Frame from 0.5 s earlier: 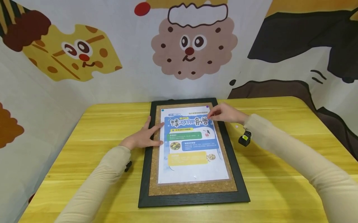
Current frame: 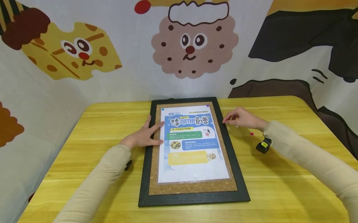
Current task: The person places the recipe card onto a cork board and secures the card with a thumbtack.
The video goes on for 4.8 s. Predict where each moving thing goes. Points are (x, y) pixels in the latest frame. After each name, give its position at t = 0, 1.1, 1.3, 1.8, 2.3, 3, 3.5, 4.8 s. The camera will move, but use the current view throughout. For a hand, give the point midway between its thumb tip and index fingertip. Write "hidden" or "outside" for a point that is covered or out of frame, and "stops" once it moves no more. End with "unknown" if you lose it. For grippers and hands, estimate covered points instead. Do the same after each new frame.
white thumbtack: (237, 126) (237, 127) (236, 127) (230, 126) (223, 127) (209, 132) (200, 135) (180, 147)
right hand: (226, 123) (239, 127) (237, 127) (231, 126) (223, 128) (209, 133) (200, 138) (180, 150)

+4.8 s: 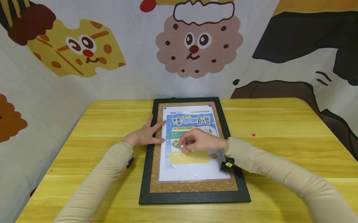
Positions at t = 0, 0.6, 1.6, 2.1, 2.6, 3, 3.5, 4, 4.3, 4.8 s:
white thumbtack: (182, 146) (172, 153) (163, 169) (160, 177) (160, 179) stops
right hand: (182, 149) (173, 156) (162, 172) (160, 179) (160, 181) stops

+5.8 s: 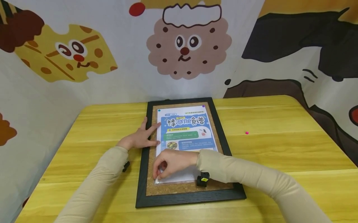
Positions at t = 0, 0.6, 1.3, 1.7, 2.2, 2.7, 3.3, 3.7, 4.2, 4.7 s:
right hand: (156, 180) (168, 172) (182, 165) (190, 160) (204, 150) (216, 143) (231, 135) (241, 132) (249, 132) (249, 133)

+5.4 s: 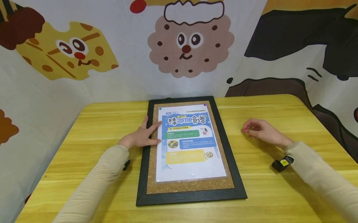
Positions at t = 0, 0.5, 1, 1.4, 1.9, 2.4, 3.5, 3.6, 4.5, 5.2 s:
pink thumbtack: (245, 131) (239, 133) (235, 135) (231, 138) (227, 145) (224, 152) (223, 170) stops
right hand: (245, 131) (239, 133) (236, 137) (232, 141) (228, 147) (225, 156) (224, 174) stops

